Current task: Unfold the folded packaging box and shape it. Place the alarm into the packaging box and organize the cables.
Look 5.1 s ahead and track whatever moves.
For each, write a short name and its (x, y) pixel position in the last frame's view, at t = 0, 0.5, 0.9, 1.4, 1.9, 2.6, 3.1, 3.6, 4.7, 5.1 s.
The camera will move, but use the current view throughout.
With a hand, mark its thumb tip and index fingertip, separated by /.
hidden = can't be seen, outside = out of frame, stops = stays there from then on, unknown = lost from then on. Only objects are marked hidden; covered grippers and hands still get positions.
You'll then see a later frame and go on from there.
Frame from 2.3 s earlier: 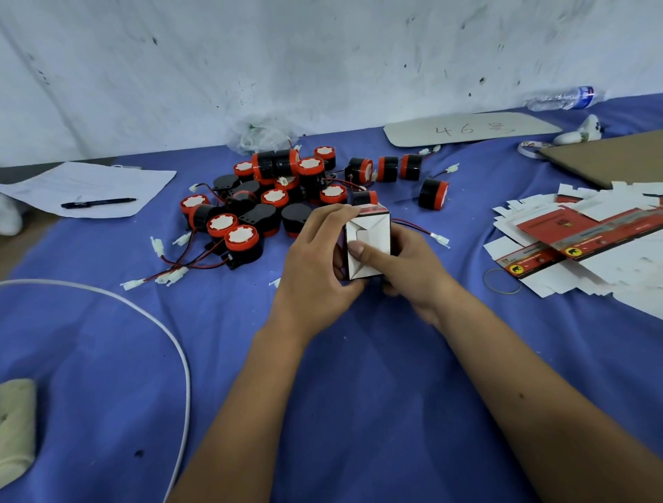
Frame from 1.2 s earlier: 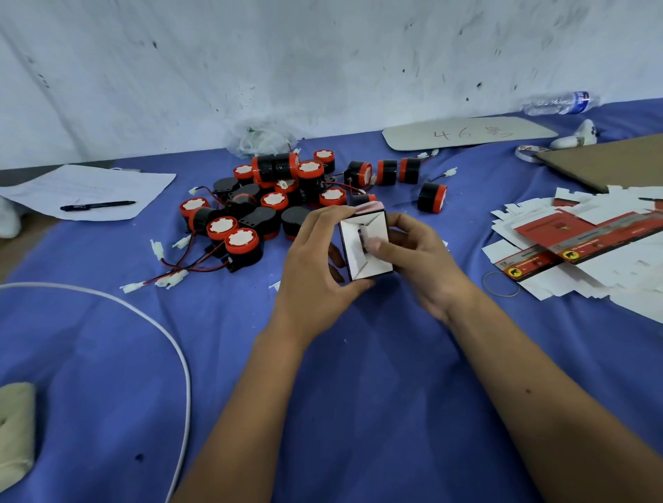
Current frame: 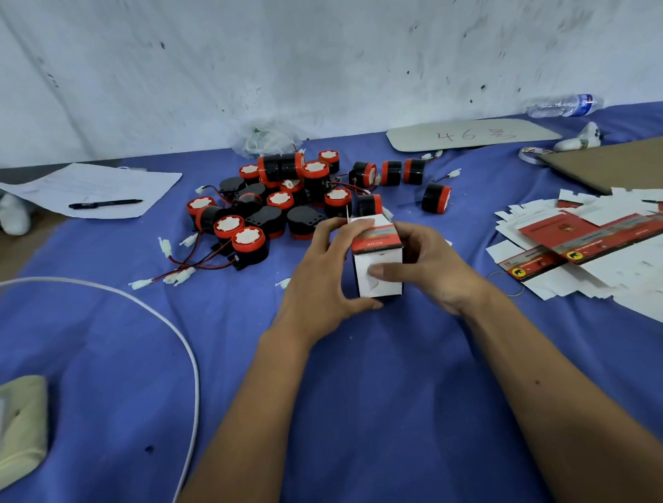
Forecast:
red and white packaging box: (376, 259) (365, 267) (357, 256) (358, 256) (348, 256) (345, 267) (353, 264) (349, 261) (359, 266) (356, 257)
red and black wired alarm: (436, 198) (436, 198) (436, 198) (428, 202) (414, 200) (353, 238) (347, 259) (347, 257) (360, 263) hidden
left hand: (383, 305)/(371, 222) (376, 314)/(359, 223) (343, 239)/(346, 223) (330, 229)/(342, 235) (323, 253)/(328, 228) (333, 256)/(345, 241) (347, 250)/(343, 230) (352, 252)/(347, 235) (351, 267)/(354, 235) (366, 266)/(356, 234)
right hand: (369, 270)/(362, 238) (368, 281)/(357, 250) (355, 299)/(355, 290) (425, 217)/(414, 190) (404, 183)/(415, 180) (332, 247)/(357, 233) (372, 253)/(372, 239) (371, 252)/(365, 251) (385, 231)/(377, 220) (378, 245)/(374, 236)

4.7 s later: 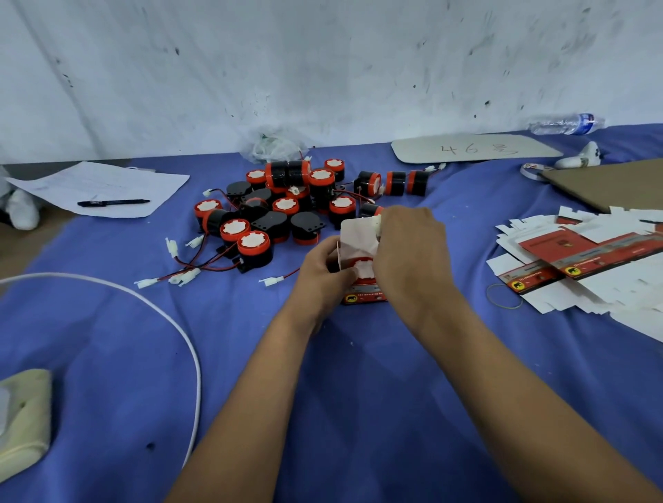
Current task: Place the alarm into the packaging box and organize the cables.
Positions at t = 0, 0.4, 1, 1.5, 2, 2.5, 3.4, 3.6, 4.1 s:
red and white packaging box: (362, 274) (359, 265) (362, 267) (365, 278) (367, 268) (371, 268) (371, 268) (375, 271) (379, 271)
red and black wired alarm: (363, 271) hidden hidden hidden hidden hidden hidden hidden (377, 269)
left hand: (353, 275)/(358, 244) (368, 274)/(360, 242) (359, 276)/(365, 256) (367, 278)/(365, 252) (369, 293)/(367, 247) (372, 290)/(368, 246) (370, 287)/(371, 249) (353, 258)/(372, 245) (366, 260)/(363, 251)
right hand: (389, 240)/(381, 230) (381, 254)/(377, 245) (346, 234)/(361, 248) (348, 247)/(352, 253) (358, 274)/(350, 273) (369, 269)/(363, 273) (367, 273)/(370, 281) (369, 265)/(375, 269) (440, 216)/(433, 221)

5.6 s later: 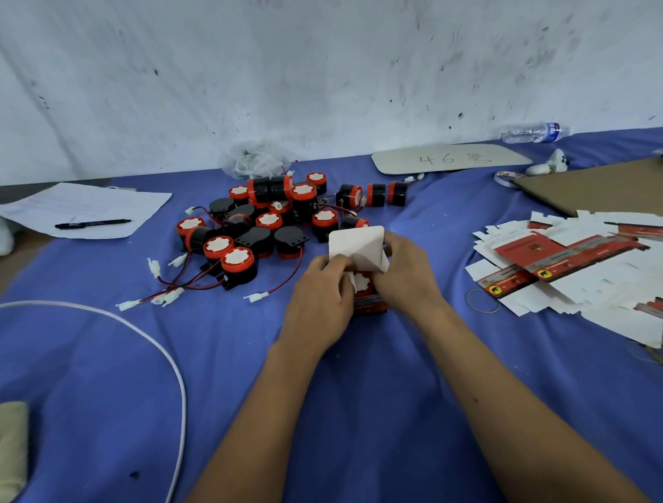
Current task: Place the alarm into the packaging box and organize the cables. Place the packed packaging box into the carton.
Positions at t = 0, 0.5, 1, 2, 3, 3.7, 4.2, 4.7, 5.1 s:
red and white packaging box: (362, 282) (361, 283) (359, 283) (349, 295) (343, 293) (344, 296) (344, 292) (346, 291) outside
left hand: (343, 273)/(351, 264) (344, 278)/(359, 259) (342, 278)/(335, 252) (341, 303)/(345, 278) (343, 313)/(337, 267) (336, 296)/(332, 280) (340, 302)/(341, 289) (336, 302)/(342, 295) (627, 238)/(655, 225)
right hand: (375, 270)/(370, 248) (371, 259)/(375, 260) (363, 272)/(365, 250) (351, 309)/(358, 289) (344, 286)/(337, 265) (346, 287)/(338, 272) (358, 290)/(359, 288) (351, 305)/(356, 292) outside

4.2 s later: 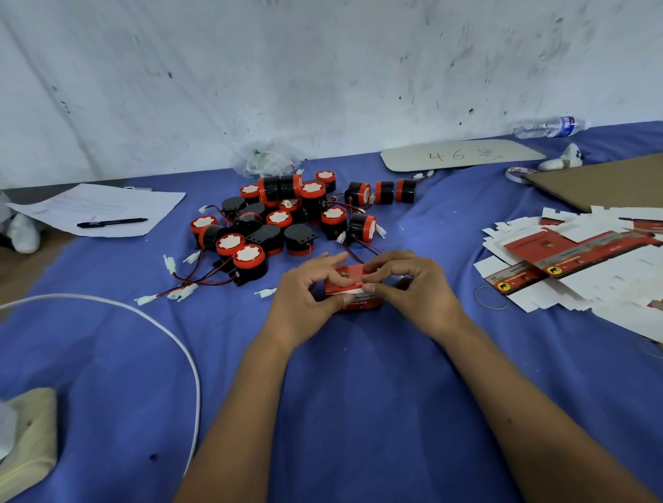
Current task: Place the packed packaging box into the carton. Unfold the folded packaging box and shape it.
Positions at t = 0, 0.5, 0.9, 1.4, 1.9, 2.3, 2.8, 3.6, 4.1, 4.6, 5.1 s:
red and white packaging box: (352, 288) (354, 287) outside hidden hidden hidden hidden hidden hidden hidden hidden
red and white packaging box: (590, 256) (590, 256) (590, 256) (590, 256) (590, 256) (591, 251) (567, 227) (367, 269) (336, 266) (354, 267) (345, 268)
left hand: (348, 298)/(349, 285) (344, 297)/(350, 291) (636, 233)/outside outside outside (513, 241)/(505, 237) (511, 203)/(494, 212) (381, 304)/(346, 227) (348, 260)/(334, 230) (344, 269)/(346, 225) (337, 253)/(343, 231)
right hand: (365, 286)/(366, 284) (359, 301)/(364, 288) outside outside outside (562, 264)/(605, 229) (549, 245)/(612, 172) (376, 247)/(346, 259) (352, 269)/(355, 230) (349, 290)/(361, 231) (347, 278)/(351, 234)

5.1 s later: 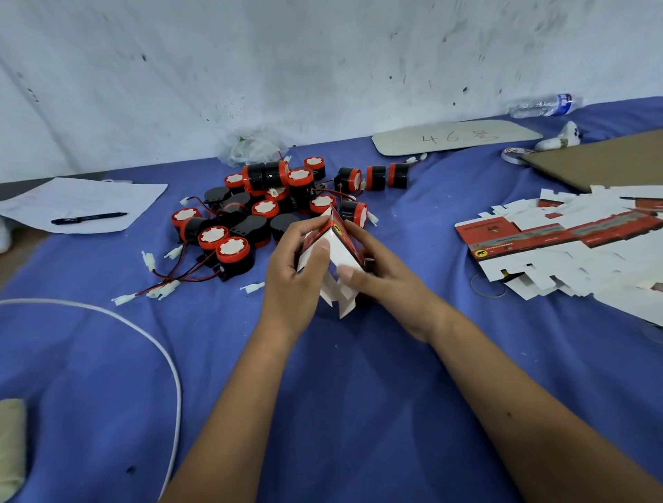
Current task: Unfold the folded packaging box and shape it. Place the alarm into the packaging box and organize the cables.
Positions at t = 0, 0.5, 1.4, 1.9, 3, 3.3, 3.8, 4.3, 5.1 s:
red and white packaging box: (334, 259) (342, 262) (330, 249) (337, 260) (362, 234) (348, 257) (354, 266) (336, 267) (321, 245)
left hand: (324, 243)/(330, 220) (325, 230)/(337, 219) (291, 226)/(310, 221) (326, 263)/(316, 220) (344, 250)/(344, 231) (341, 267)/(330, 217) (339, 275)/(346, 227) (302, 237)/(324, 241) (321, 241)/(296, 242)
right hand: (335, 270)/(340, 222) (345, 251)/(349, 225) (340, 271)/(344, 230) (345, 269)/(347, 227) (370, 241)/(391, 217) (349, 260)/(360, 223) (351, 265)/(357, 221) (337, 283)/(345, 217) (336, 206)/(364, 221)

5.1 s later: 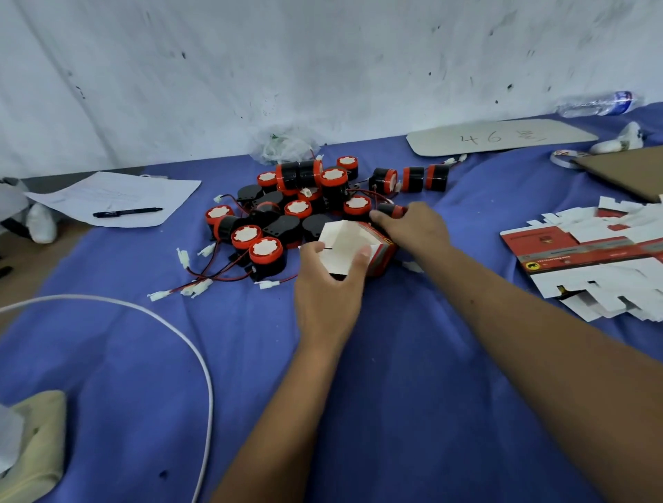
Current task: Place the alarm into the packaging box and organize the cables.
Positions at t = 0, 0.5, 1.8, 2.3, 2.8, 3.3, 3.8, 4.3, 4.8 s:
red and white packaging box: (357, 250) (341, 276) (353, 290) (390, 290) (390, 289) (388, 285) stops
red and black wired alarm: (391, 215) (395, 229) (349, 295) (377, 288) (391, 293) (393, 291) stops
left hand: (359, 246)/(332, 246) (294, 250)/(291, 249) (331, 264)/(351, 243) (360, 285)/(368, 265) (391, 284)/(376, 270) (379, 280)/(377, 275) (383, 279)/(376, 268) (387, 280)/(378, 270) (389, 280)/(380, 270)
right hand: (373, 209)/(400, 225) (377, 241)/(394, 222) (349, 281)/(353, 284) (405, 277)/(426, 250) (403, 258)/(393, 250) (397, 274)/(396, 273) (407, 228)/(422, 218) (412, 263)/(407, 236) (416, 266)/(409, 269)

